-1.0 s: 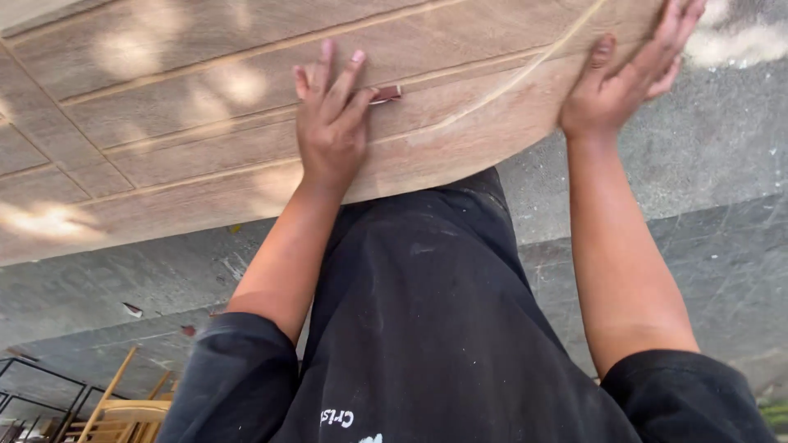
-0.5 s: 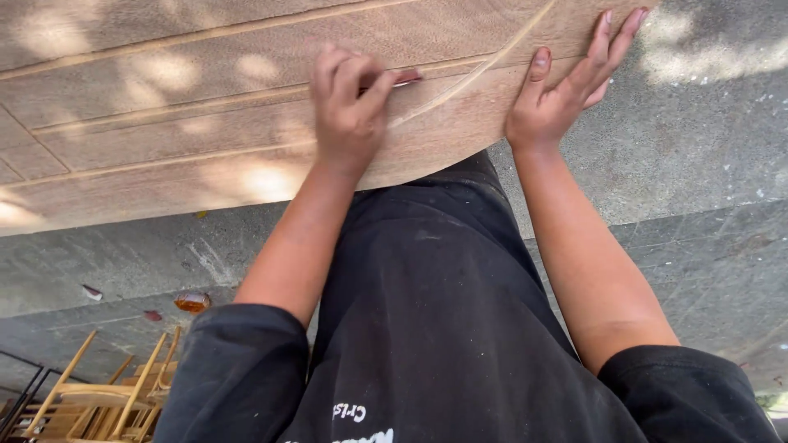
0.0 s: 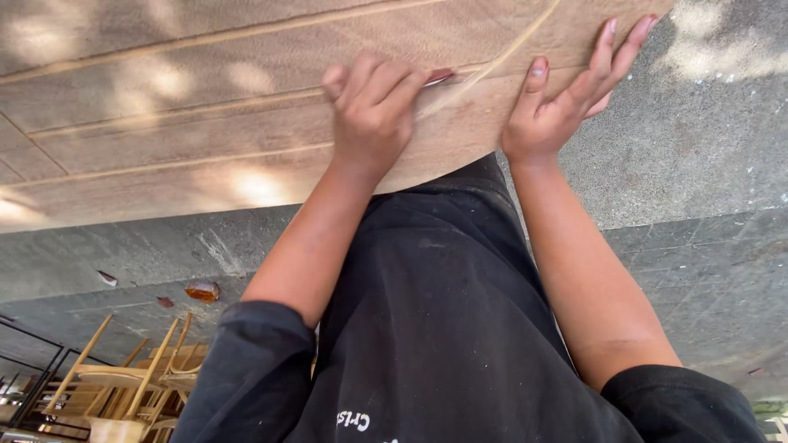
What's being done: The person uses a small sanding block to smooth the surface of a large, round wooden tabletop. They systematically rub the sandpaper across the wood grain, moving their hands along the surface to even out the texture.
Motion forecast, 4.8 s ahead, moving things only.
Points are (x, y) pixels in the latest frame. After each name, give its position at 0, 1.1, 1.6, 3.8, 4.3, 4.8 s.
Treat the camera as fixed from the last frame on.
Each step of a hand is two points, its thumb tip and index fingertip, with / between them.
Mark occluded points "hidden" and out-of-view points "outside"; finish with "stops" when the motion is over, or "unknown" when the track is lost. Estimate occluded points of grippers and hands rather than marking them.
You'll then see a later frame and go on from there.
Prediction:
folded reddish-brown sandpaper: (430, 79) (502, 68) (359, 177) (273, 156) (289, 159) (280, 160)
left hand: (421, 68)/(427, 66) (475, 60)/(489, 60) (354, 174)/(337, 162) unknown
right hand: (548, 57)/(615, 25) (558, 65)/(629, 36) (375, 213)/(393, 175) (279, 154)/(274, 157) (293, 157)/(287, 160) (282, 160)/(276, 162)

